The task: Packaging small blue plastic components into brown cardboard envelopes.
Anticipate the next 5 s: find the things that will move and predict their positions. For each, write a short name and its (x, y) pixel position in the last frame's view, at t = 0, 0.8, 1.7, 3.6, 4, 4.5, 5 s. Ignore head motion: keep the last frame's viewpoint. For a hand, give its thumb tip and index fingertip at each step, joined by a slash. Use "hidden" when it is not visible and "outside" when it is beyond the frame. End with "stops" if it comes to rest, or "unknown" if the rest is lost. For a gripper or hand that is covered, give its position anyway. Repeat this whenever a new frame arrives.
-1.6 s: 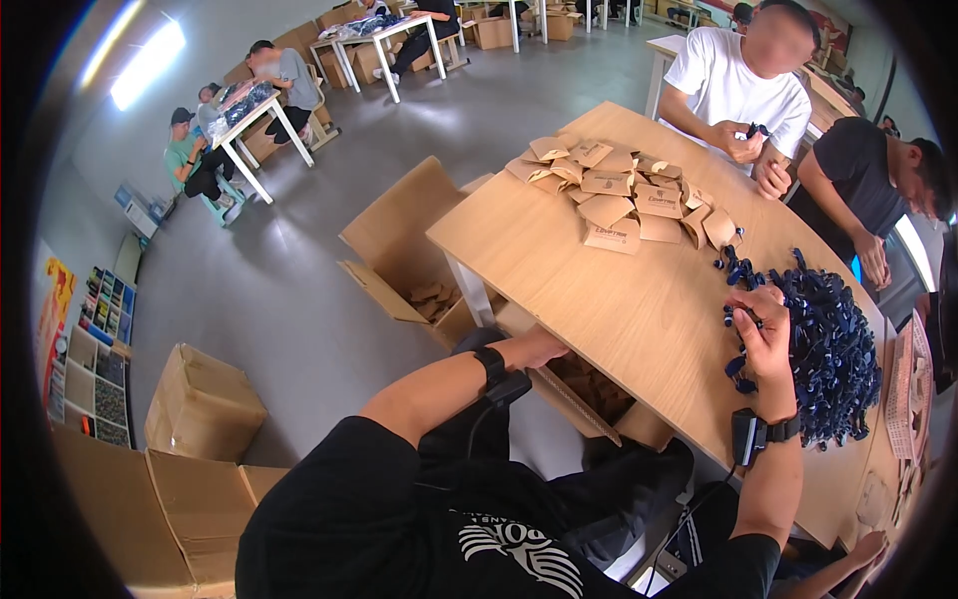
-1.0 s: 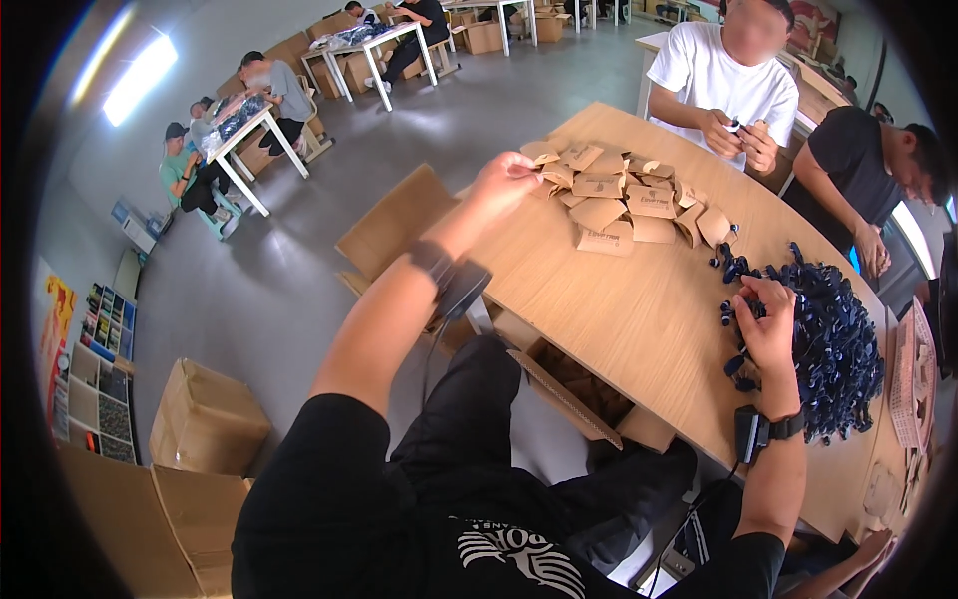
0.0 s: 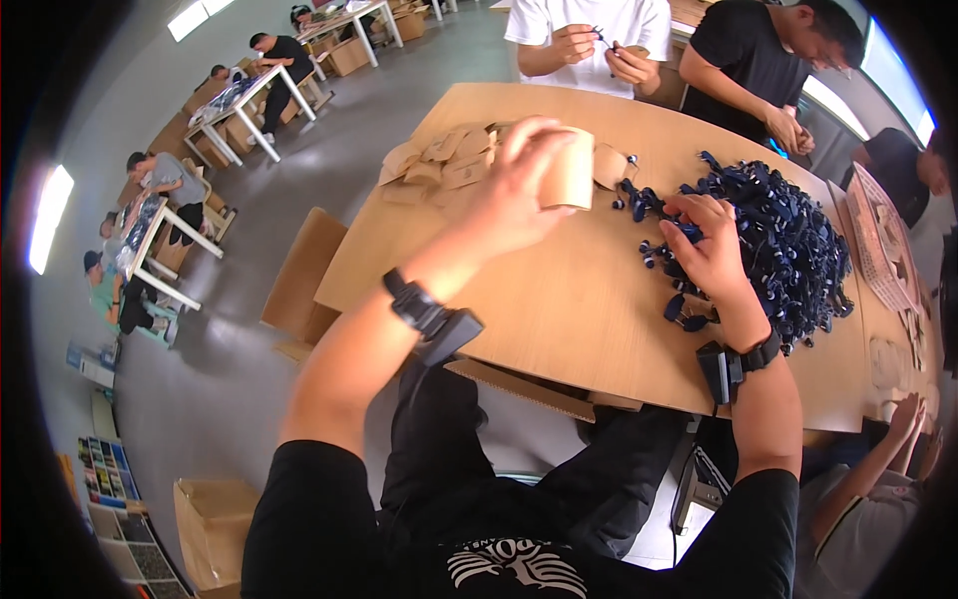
brown cardboard envelope: (567, 168) (626, 199) (609, 194) (609, 205) stops
blue coiled earphones: (681, 232) (674, 247) (688, 204) (657, 218) (651, 227) stops
left hand: (568, 214)/(571, 140) (642, 225)/(647, 213) (637, 228)/(636, 194) (647, 233)/(641, 205) (641, 238)/(641, 218) stops
right hand: (666, 230)/(670, 206) (661, 247)/(660, 230) (712, 205)/(699, 199) (657, 244)/(664, 217) (672, 224)/(665, 192) (657, 226)/(658, 214) (645, 246)/(650, 227)

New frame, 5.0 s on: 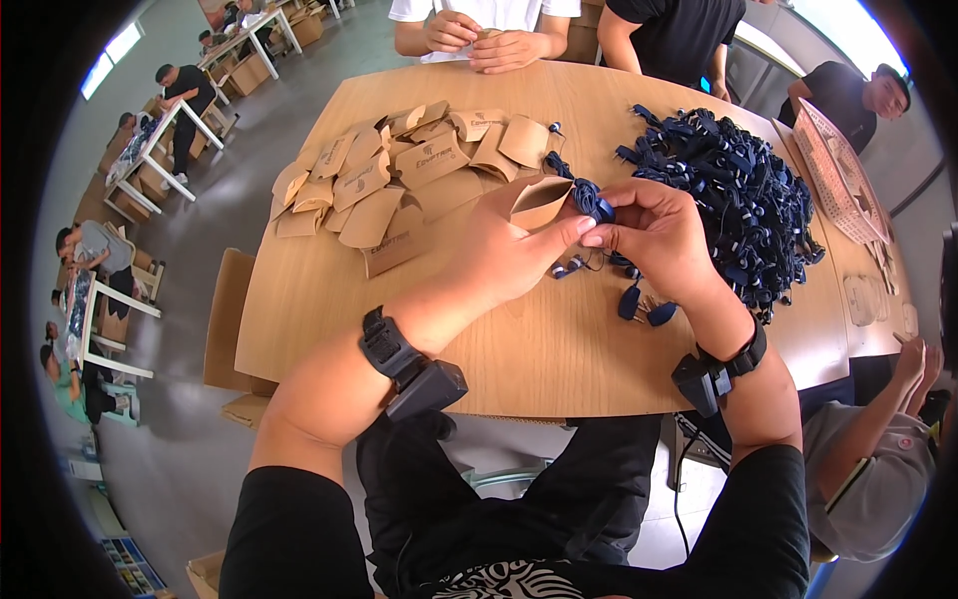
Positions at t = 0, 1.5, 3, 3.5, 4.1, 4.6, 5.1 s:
brown cardboard envelope: (540, 204) (569, 231) (581, 242) (578, 246) (578, 252) (573, 243) (573, 240)
blue coiled earphones: (593, 204) (680, 172) (651, 221) (616, 235) (595, 241) hidden hidden
left hand: (583, 221)/(575, 198) (594, 258)/(585, 209) (616, 290)/(610, 236) (610, 295)/(611, 246) (608, 304)/(609, 251) (603, 278)/(610, 245) (602, 268)/(607, 247)
right hand: (588, 232)/(591, 207) (664, 187)/(671, 144) (635, 246)/(648, 195) (615, 238)/(621, 208) (604, 254)/(601, 227) (593, 249)/(587, 229) (585, 260)/(589, 245)

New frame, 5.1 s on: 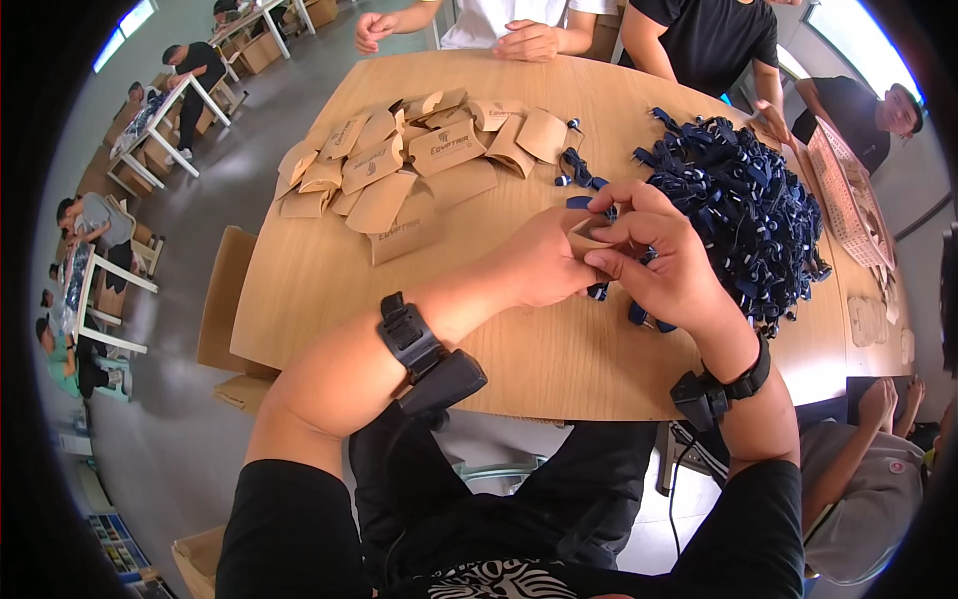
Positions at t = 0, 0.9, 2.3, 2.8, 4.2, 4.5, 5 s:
brown cardboard envelope: (380, 202) (380, 202) (380, 202) (380, 202) (380, 202) (380, 202) (409, 181)
left hand: (614, 270)/(620, 249) (589, 224)/(616, 241) (584, 231)/(624, 218) (628, 264)/(636, 209) (486, 387)/(481, 376) (485, 327)/(488, 297) (405, 189)/(395, 164)
right hand: (599, 261)/(604, 246) (598, 252)/(601, 235) (601, 250)/(609, 217) (595, 276)/(587, 201) (614, 255)/(606, 214) (604, 266)/(599, 221) (612, 230)/(604, 217)

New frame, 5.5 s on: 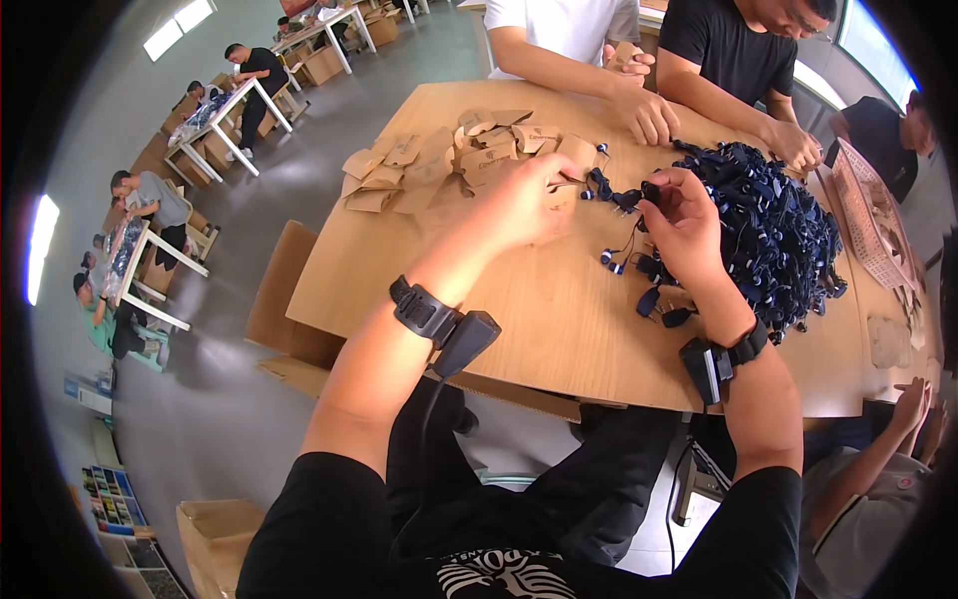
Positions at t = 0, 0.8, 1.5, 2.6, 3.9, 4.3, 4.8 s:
brown cardboard envelope: (560, 192) (591, 204) (597, 222) (571, 197) (585, 203) (610, 241) (613, 248)
blue coiled earphones: (644, 198) (648, 204) (646, 219) (632, 202) (638, 207) (684, 185) (682, 200)
left hand: (562, 217)/(570, 183) (611, 230)/(605, 186) (636, 263)/(631, 224) (616, 217)/(614, 204) (623, 221)/(623, 212) (630, 263)/(633, 243) (634, 279)/(627, 253)
right hand: (637, 207)/(649, 184) (645, 204)/(670, 191) (615, 237)/(650, 186) (639, 241)/(630, 222) (634, 224)/(641, 206) (673, 205)/(686, 173) (665, 213)/(693, 190)

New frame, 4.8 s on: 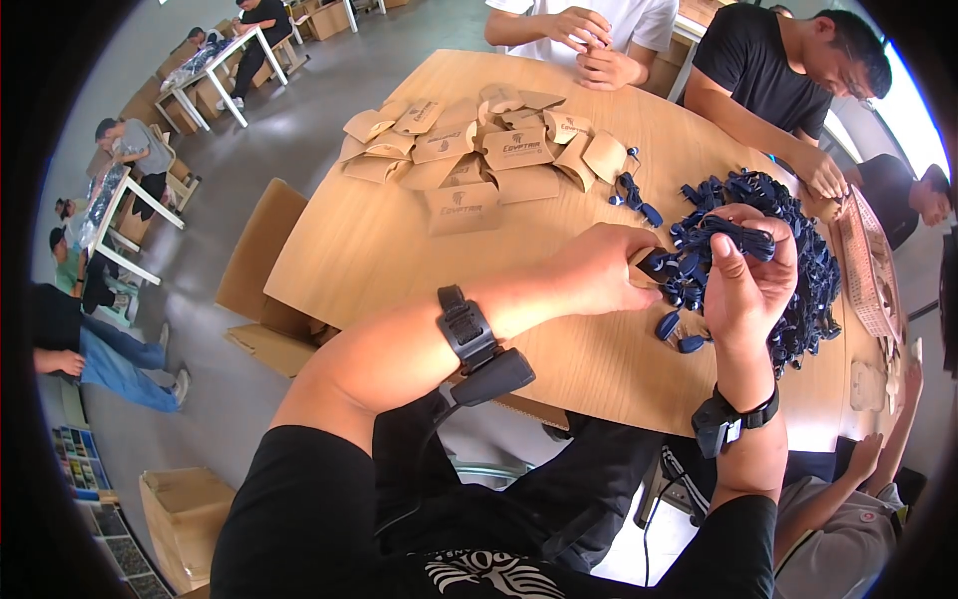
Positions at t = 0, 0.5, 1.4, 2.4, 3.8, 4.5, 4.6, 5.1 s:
brown cardboard envelope: (647, 267) (641, 255) (632, 258) (633, 250) (634, 248) (633, 247) (633, 242) (659, 250)
blue coiled earphones: (737, 238) (674, 258) (647, 244) hidden hidden hidden hidden hidden
left hand: (655, 298)/(649, 269) (660, 295)/(653, 261) (651, 305)/(663, 262) (633, 281)/(657, 267) (652, 283)/(658, 266) (647, 279)/(660, 261) (643, 274)/(659, 255) (648, 234)/(662, 258)
right hand: (712, 245)/(742, 227) (672, 261)/(678, 244) (655, 261)/(659, 240) (632, 270)/(642, 253) (631, 269)/(641, 253) (639, 273)/(649, 264) (653, 258)/(662, 243) (663, 259)/(663, 251)

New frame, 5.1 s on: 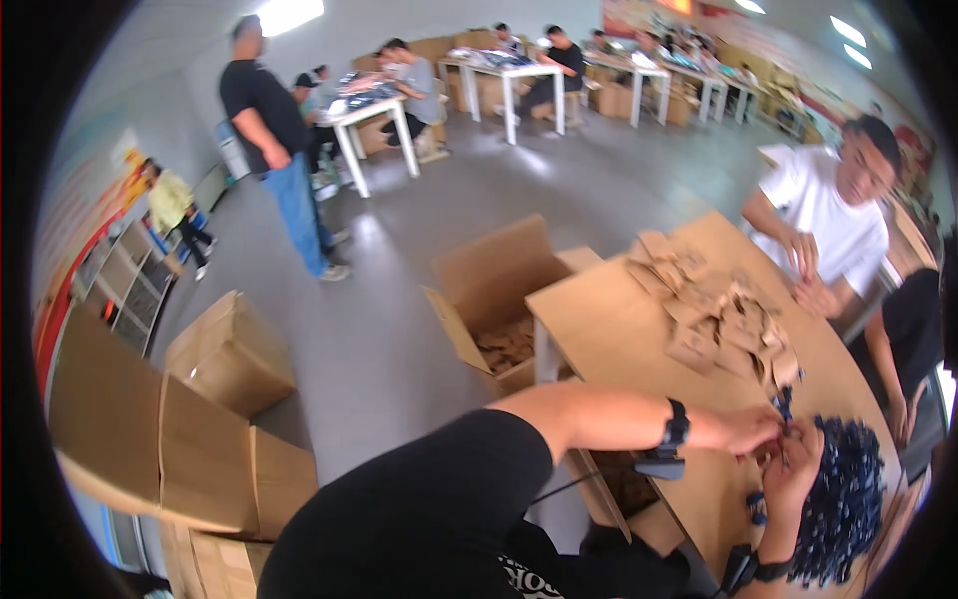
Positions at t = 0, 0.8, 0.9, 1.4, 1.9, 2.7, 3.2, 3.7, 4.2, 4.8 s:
brown cardboard envelope: (778, 440) (737, 458) (735, 463) hidden hidden hidden hidden hidden hidden hidden
left hand: (778, 426)/(776, 448) (729, 444)/(726, 463) (727, 452)/(720, 469) (690, 453)/(706, 469) (674, 480)/(713, 455) (633, 444)/(635, 443) (592, 478)/(593, 477) (522, 541)/(513, 528) (495, 550)/(489, 544) (525, 518)/(530, 514)
right hand: (777, 448)/(781, 442) (734, 463)/(746, 455) (735, 464)/(747, 452) (688, 473)/(701, 458) (659, 486)/(699, 452) (695, 549)/(726, 518) (680, 575)/(683, 569) (717, 574)/(728, 565) (733, 553)/(731, 560) (725, 535)/(727, 539)

